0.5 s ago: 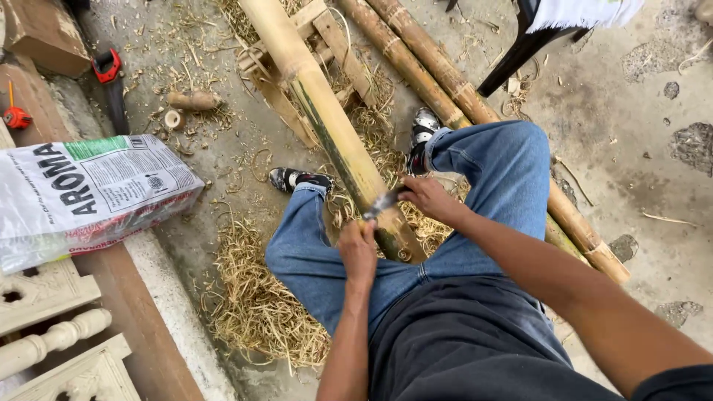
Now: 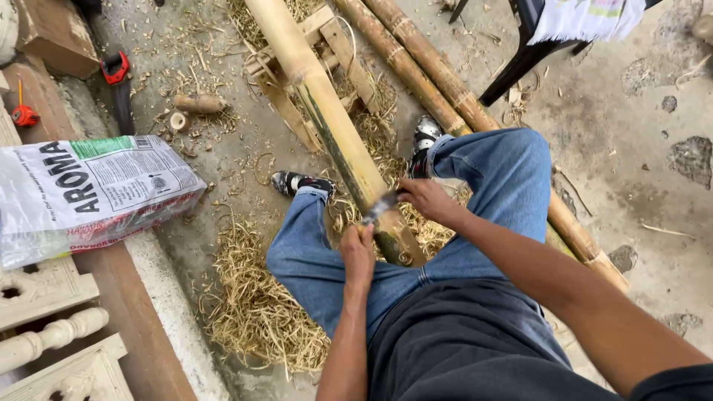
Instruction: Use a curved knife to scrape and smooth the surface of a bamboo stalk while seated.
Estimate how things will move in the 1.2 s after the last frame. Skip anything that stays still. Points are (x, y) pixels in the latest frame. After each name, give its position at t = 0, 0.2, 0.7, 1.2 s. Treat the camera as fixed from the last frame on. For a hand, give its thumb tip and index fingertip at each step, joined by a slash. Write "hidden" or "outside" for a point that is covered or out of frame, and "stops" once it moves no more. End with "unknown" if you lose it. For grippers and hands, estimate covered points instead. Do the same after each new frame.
curved knife with wooden handle: (381, 207) (398, 225) (238, 216) (271, 224)
left hand: (369, 226)/(364, 235) (386, 241)/(375, 247) (266, 243)/(268, 255) (297, 237)/(287, 248)
right hand: (395, 194)/(404, 190) (421, 224)/(426, 218) (391, 248)/(401, 215) (387, 223)/(399, 216)

